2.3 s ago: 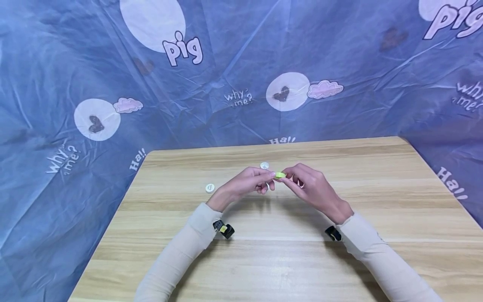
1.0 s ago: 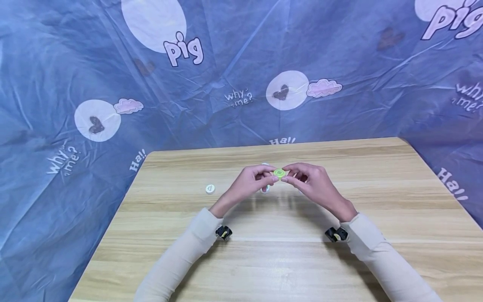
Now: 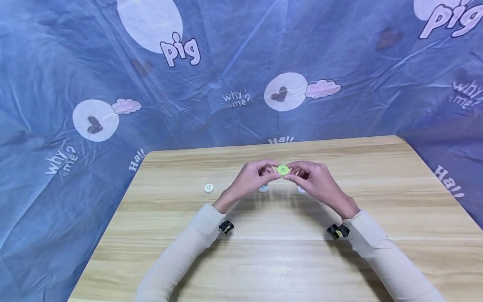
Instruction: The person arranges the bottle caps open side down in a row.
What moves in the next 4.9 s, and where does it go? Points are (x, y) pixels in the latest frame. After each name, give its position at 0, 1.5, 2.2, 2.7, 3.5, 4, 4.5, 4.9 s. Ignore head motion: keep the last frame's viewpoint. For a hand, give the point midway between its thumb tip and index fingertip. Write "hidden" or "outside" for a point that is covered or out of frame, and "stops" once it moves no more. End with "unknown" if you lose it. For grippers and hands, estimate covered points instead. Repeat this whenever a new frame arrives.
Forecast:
lime green bottle cap: (283, 169) (263, 195) (256, 200) (260, 201) stops
left hand: (286, 172) (266, 198) (259, 204) (263, 204) (263, 201) (261, 183) (262, 172) (263, 168)
right hand: (292, 174) (270, 200) (262, 205) (267, 206) (268, 205) (268, 187) (270, 175) (274, 169)

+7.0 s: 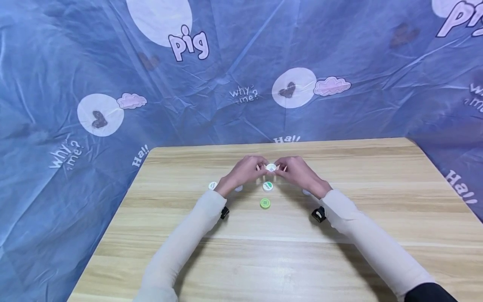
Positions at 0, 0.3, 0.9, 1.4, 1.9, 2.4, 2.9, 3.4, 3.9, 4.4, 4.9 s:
white bottle cap with pale print: (271, 168) (273, 167) (276, 172) (277, 174) (277, 174) (279, 172) (278, 173) stops
left hand: (273, 169) (277, 168) (280, 175) (280, 176) (280, 176) (277, 172) stops
right hand: (279, 170) (280, 171) (284, 176) stops

